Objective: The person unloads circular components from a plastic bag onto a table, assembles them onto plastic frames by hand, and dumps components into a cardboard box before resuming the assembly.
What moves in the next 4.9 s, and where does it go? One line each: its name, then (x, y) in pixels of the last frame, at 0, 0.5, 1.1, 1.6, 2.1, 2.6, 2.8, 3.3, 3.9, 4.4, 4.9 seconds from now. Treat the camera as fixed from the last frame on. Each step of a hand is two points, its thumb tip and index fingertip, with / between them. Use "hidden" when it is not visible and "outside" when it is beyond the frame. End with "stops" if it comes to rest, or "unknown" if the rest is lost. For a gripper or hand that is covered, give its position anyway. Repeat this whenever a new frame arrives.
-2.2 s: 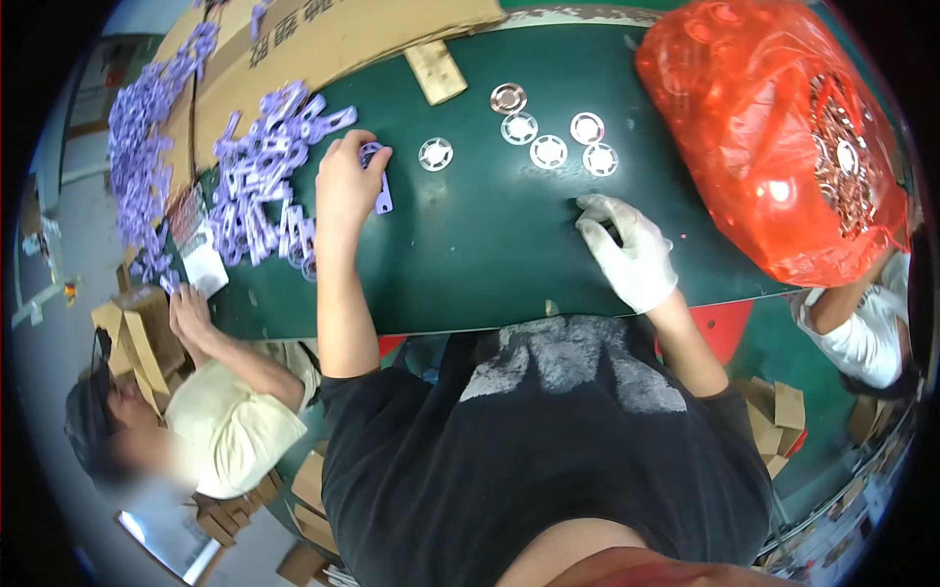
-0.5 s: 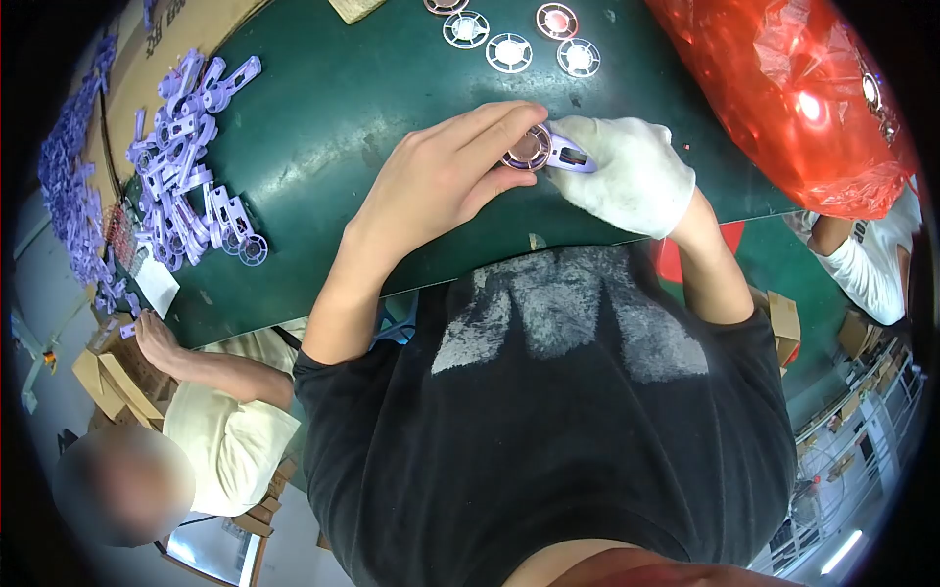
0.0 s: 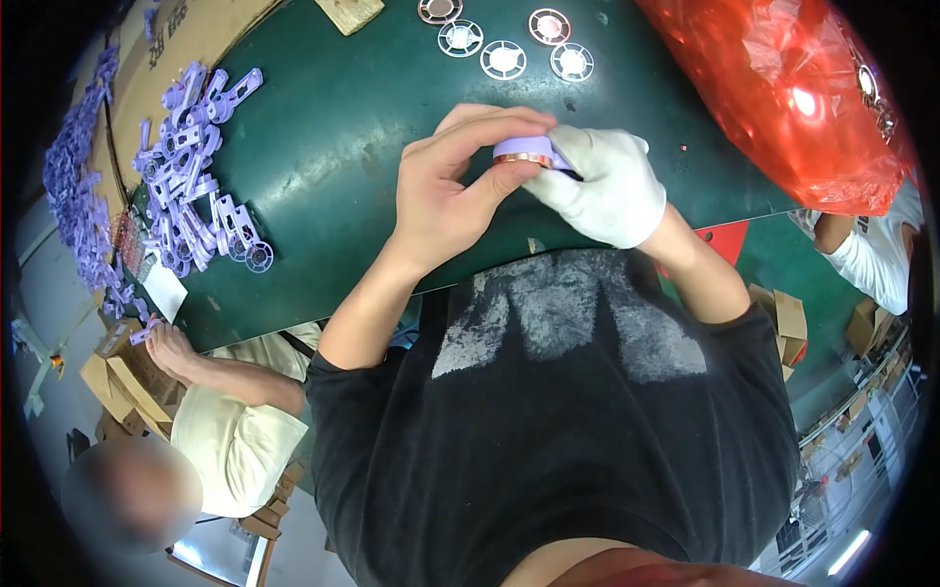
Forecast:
purple plastic frame: (535, 150) outside hidden hidden hidden hidden hidden hidden hidden hidden hidden
round copper grille: (523, 160) outside hidden hidden hidden hidden hidden hidden hidden hidden hidden
purple plastic frame: hidden hidden hidden (293, 144) (560, 158) (595, 127) (589, 126) (579, 123) (589, 140) (596, 152) (560, 107)
round copper grille: (502, 60) (502, 60) (502, 60) (502, 60) (502, 60) (508, 70) (501, 117) (516, 124) (552, 132) (564, 151) (531, 100)
purple plastic frame: hidden hidden hidden (231, 148) (294, 96) stops
left hand: (532, 169)/(538, 121) outside (240, 204)/(197, 214) (314, 146)/(266, 141) (549, 190)/(570, 128) (515, 90)/(521, 58) (502, 110)/(510, 83) (527, 151)/(511, 99) (557, 165)/(562, 98) (556, 176)/(594, 122) (550, 72)/(548, 58)
right hand: (517, 174)/(533, 151) (559, 144)/(555, 116) (555, 141)/(544, 124) (548, 144)/(538, 127) (559, 149)/(549, 127) (624, 148)/(637, 111) (606, 149)/(605, 90) (588, 141)/(594, 105) (576, 159)/(591, 119) (552, 163)/(554, 160) (544, 138)/(562, 95)

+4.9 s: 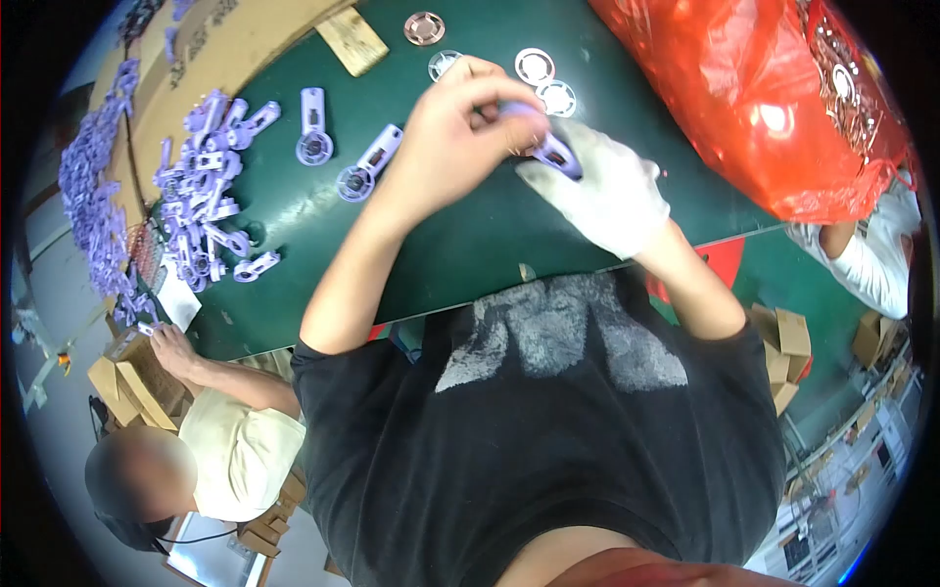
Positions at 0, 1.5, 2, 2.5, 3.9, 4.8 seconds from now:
purple plastic frame: (369, 164) (571, 151) (564, 173) (569, 168) hidden hidden
round copper grille: (445, 65) (493, 96) (539, 154) (543, 159) hidden hidden
purple plastic frame: (313, 128) (313, 128) (313, 128) (313, 128) (313, 128) (593, 158)
round copper grille: (425, 28) (425, 28) (425, 28) (425, 28) (425, 28) (409, 17)
left hand: (533, 113)/(533, 99) (512, 113)/(507, 71) (560, 180)/(556, 156) (546, 183)/(550, 125) outside (455, 35)/(432, 7)
right hand: (531, 172)/(548, 131) (576, 164)/(586, 148) (557, 172)/(561, 149) (566, 173)/(576, 154) (576, 168)/(568, 145) (586, 168)/(599, 154)

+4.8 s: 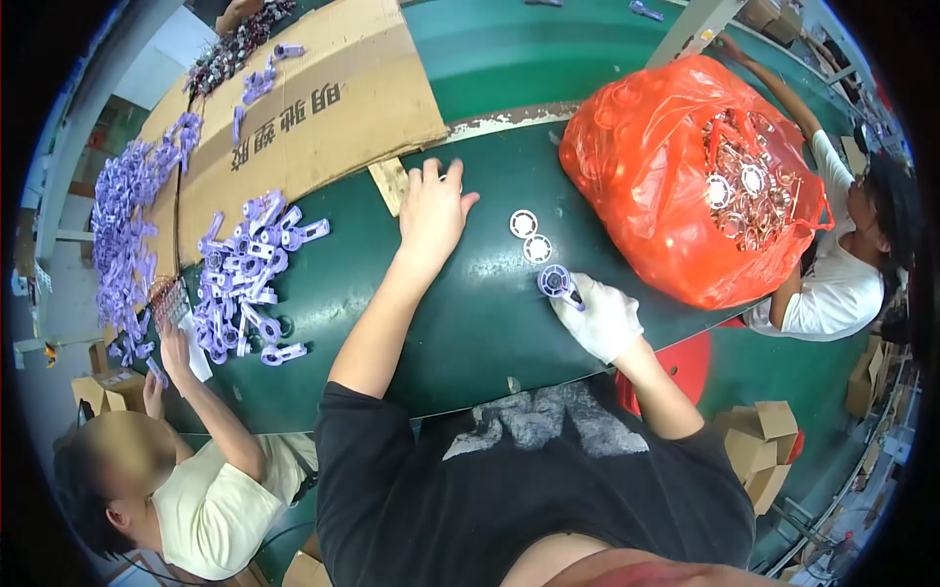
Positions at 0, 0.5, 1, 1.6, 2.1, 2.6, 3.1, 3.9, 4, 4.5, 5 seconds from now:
purple plastic frame: (561, 288) (550, 282) (546, 291) (536, 302) (541, 304) (529, 296) (506, 207) hidden hidden hidden hidden
round copper grille: (442, 178) (519, 275) (519, 285) (521, 281) (517, 295) (518, 303) (488, 197) hidden hidden hidden hidden
purple plastic frame: (284, 354) (284, 354) (284, 354) (284, 354) (284, 354) (284, 354) (284, 354) (292, 354) (300, 352) (558, 312) (582, 291)
left hand: (471, 195)/(457, 170) (527, 296)/(535, 262) (528, 308)/(527, 266) (517, 302)/(524, 274) (511, 315)/(518, 282) (524, 313)/(525, 275) (490, 179)/(495, 185) (301, 368)/(289, 343) (307, 360)/(298, 342) (529, 319)/(554, 300) (548, 269)/(557, 244)
right hand: (559, 298)/(569, 287) (547, 293)/(554, 278) (540, 299)/(545, 275) (533, 306)/(540, 286) (532, 310)/(540, 294) (514, 316)/(525, 313) (536, 294)/(540, 273) (543, 294)/(541, 283) (538, 294)/(536, 284) (543, 314)/(542, 285) (592, 295)/(586, 301)

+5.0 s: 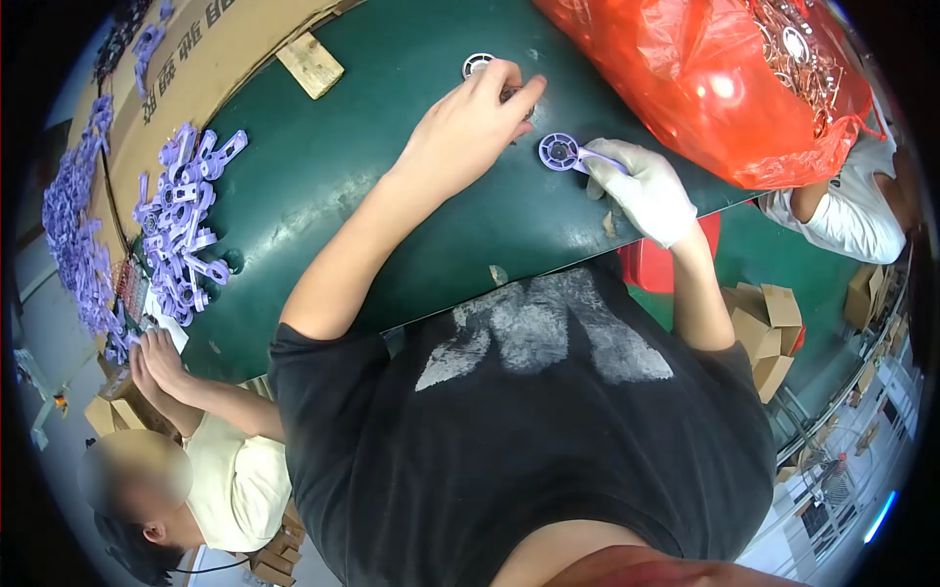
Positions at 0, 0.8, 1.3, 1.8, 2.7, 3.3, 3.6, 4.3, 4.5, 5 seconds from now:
purple plastic frame: (576, 154) (547, 166) (584, 217) (579, 255) outside hidden hidden hidden hidden hidden
round copper grille: (515, 100) (514, 156) (521, 192) (530, 211) outside hidden hidden hidden hidden hidden
purple plastic frame: (225, 151) (225, 151) (225, 151) (225, 151) (225, 151) (251, 165) (265, 173) (351, 133) (392, 109) (390, 108)
left hand: (527, 127)/(535, 93) (524, 184)/(522, 136) (548, 217)/(549, 168) (549, 227)/(559, 208) outside (259, 141)/(238, 120) (289, 193)/(274, 186) (333, 138)/(320, 128) (390, 125)/(380, 112) (385, 125)/(379, 91)
right hand: (591, 159)/(583, 167) (557, 168)/(543, 179) (538, 226)/(535, 214) (532, 248)/(539, 238) (550, 216)/(538, 206) (530, 200)/(521, 198) (498, 183)/(488, 180) (531, 205)/(517, 186) (656, 247)/(645, 219) (734, 238)/(731, 225)

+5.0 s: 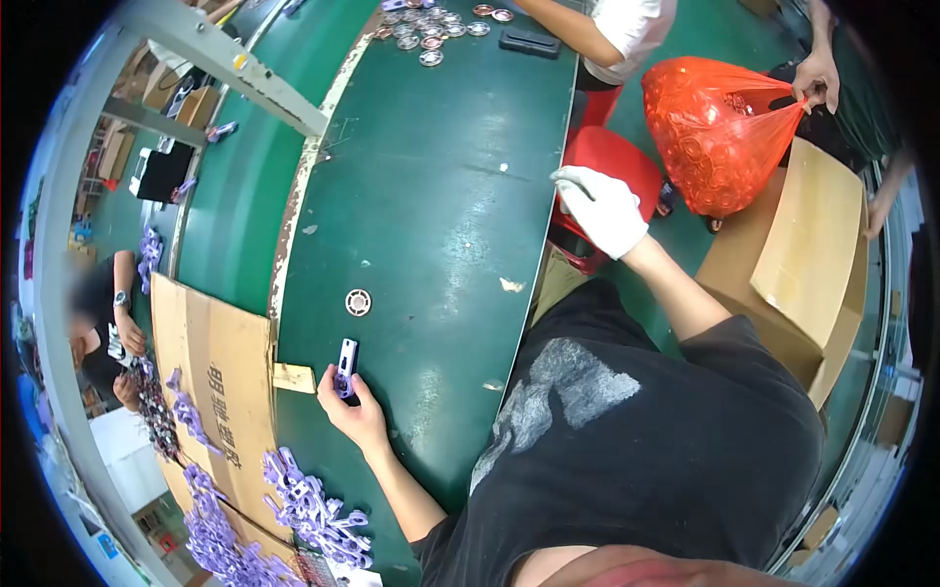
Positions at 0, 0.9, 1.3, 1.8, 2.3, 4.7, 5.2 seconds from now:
large cardboard box: (786, 271) (786, 271) (786, 271) (765, 316) (719, 262) (695, 378) (677, 406)
bunch of round copper grilles: (426, 29) (416, 68) (408, 146) (396, 135) stops
handful of round copper grilles: hidden hidden (786, 271) (786, 271) (786, 271) (786, 271) (661, 206)
left hand: (352, 378)/(331, 367) (351, 375)/(332, 365) (350, 374)/(332, 365) (348, 385)/(323, 376) (440, 370)/(436, 356) (409, 141)/(406, 100) (694, 249)/(698, 204)
right hand: (562, 187)/(556, 179) (402, 66)/(401, 50) (381, 143)/(373, 121) (870, 200)/(891, 169) (872, 338)/(885, 344) (796, 570)/(818, 550) outside

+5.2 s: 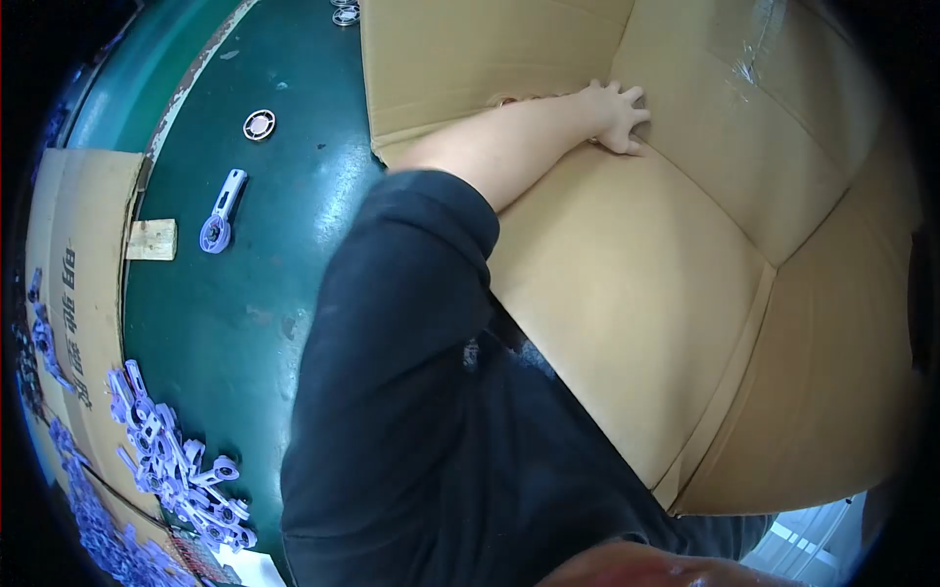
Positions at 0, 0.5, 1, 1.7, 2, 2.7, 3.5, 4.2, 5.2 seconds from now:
large cardboard box: (676, 235) (663, 240) (651, 246) (646, 253) (657, 252) (643, 278) (725, 311) (648, 278) (556, 91)
handful of round copper grilles: (599, 117) (548, 126) (402, 169) (297, 173) (297, 173) (297, 173) (297, 173) (286, 165) (293, 207)
round copper grille: hidden hidden (599, 111) (599, 111) (599, 111) (582, 165) (388, 36) (399, 60) hidden
left hand: (636, 150)/(641, 116) (580, 143)/(591, 137) (411, 179)/(419, 167) (481, 140)/(486, 130) (414, 120)/(411, 124) (569, 164)/(568, 161) (370, 30)/(399, 26) (423, 223)/(443, 165) (395, 207)/(360, 154)
right hand: (819, 476)/(829, 409) (783, 471)/(794, 415) (769, 473)/(785, 415) (767, 476)/(784, 419) (788, 488)/(803, 440) (769, 555)/(779, 528) (835, 398)/(827, 394) (664, 303)/(651, 312) (325, 6)/outside

